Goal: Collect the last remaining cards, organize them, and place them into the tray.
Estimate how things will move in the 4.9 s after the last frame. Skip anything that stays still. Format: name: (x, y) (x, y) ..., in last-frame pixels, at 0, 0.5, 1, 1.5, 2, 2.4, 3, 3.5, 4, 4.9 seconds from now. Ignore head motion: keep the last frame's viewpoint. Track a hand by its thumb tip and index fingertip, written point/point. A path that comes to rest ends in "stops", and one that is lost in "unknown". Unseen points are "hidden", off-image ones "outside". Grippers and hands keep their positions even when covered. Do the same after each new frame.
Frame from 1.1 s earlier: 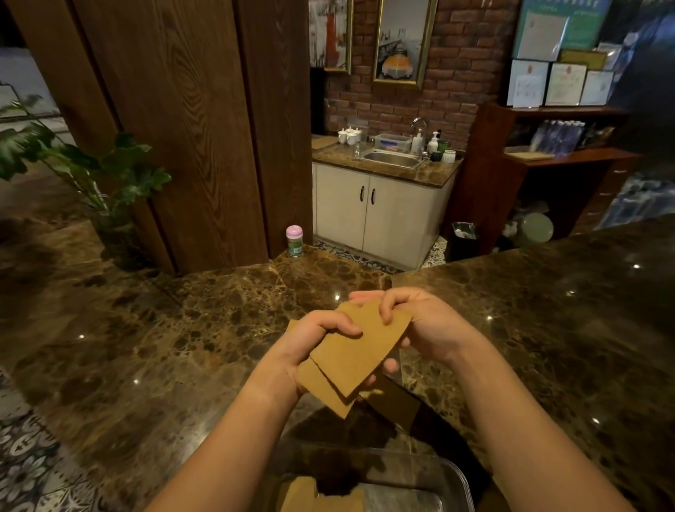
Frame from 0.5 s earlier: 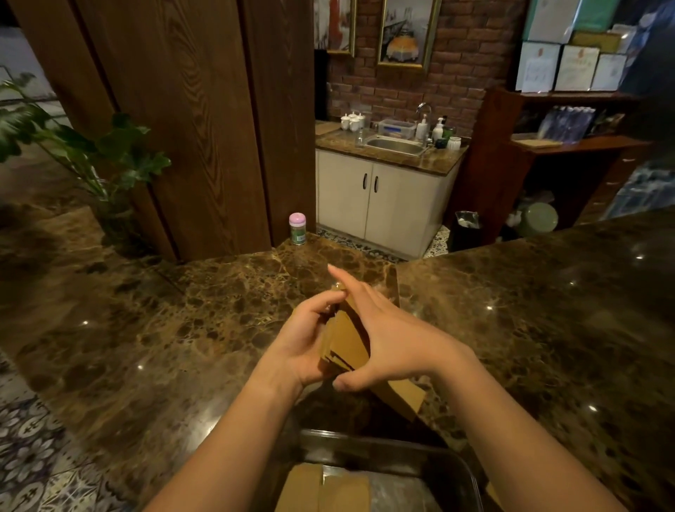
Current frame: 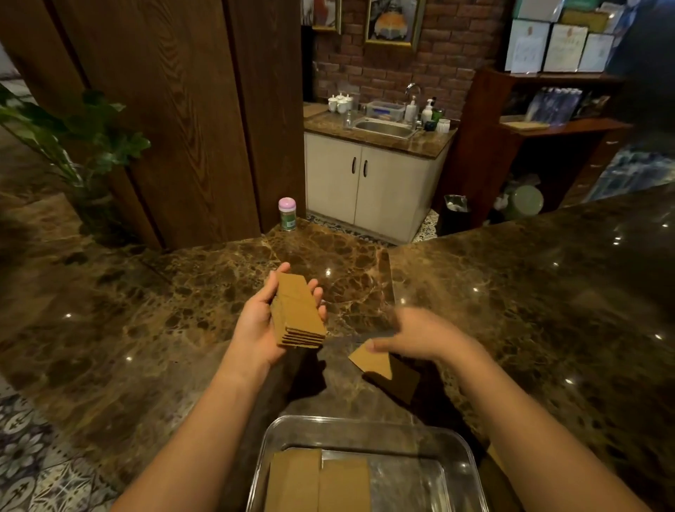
stack of brown cards: (297, 310) (246, 321) (261, 341) (261, 300) (316, 280) (313, 324) (310, 294) (346, 303) (409, 309) (419, 343)
brown cardboard card: (384, 369) (340, 330) (295, 307) (345, 266) (395, 257) (370, 308) (404, 272) (363, 286) hidden hidden
brown cardboard card: hidden (290, 319) (298, 302) (309, 281) (351, 275) (327, 302) (319, 289) hidden hidden hidden
left hand: (279, 271)/(296, 265) (247, 306)/(246, 288) (270, 319)/(287, 323) (268, 282)/(269, 271) (336, 271)/(299, 224) (336, 270)/(345, 266) (324, 301)/(321, 231) (336, 255)/(345, 238) (394, 264)/(430, 275) (419, 298)/(428, 294)
right hand: (363, 346)/(386, 324) (346, 333)/(350, 327) (292, 312)/(300, 313) (337, 265)/(335, 256) (388, 251)/(385, 240) (386, 307)/(360, 292) (417, 250)/(380, 257) (362, 291)/(373, 248) (392, 331)/(393, 295) (490, 421)/(507, 408)

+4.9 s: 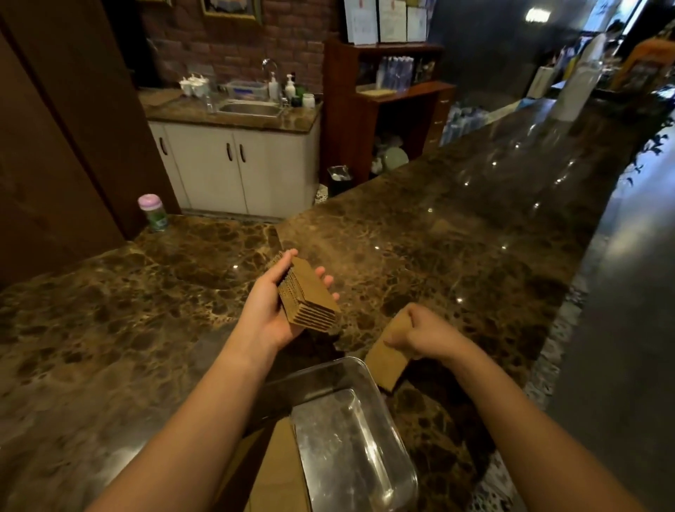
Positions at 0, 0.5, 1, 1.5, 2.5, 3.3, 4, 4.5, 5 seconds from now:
stack of brown cards: (308, 296) (260, 268) (240, 260) (259, 260) (282, 298) (279, 268) (288, 381) (325, 447) (317, 394)
brown cardboard card: (389, 355) (288, 227) (223, 230) hidden hidden hidden hidden hidden hidden
clear plastic tray: (322, 443) (322, 443) (322, 443) (322, 443) (322, 443) (322, 443) (322, 443) (268, 489) (281, 414)
left hand: (296, 255)/(307, 251) (229, 217)/(247, 202) (209, 216)/(243, 206) (230, 250)/(223, 228) (250, 289)/(263, 283) (249, 249)/(232, 246) (279, 359)/(238, 303) (199, 469)/(167, 420) (203, 416)/(187, 370)
right hand: (382, 341)/(393, 326) (320, 222)/(320, 226) (256, 234)/(265, 254) (267, 268)/(271, 257) (299, 278)/(287, 277) (288, 281)/(290, 253) (286, 381)/(293, 355) (316, 447)/(326, 405) (299, 385)/(332, 374)

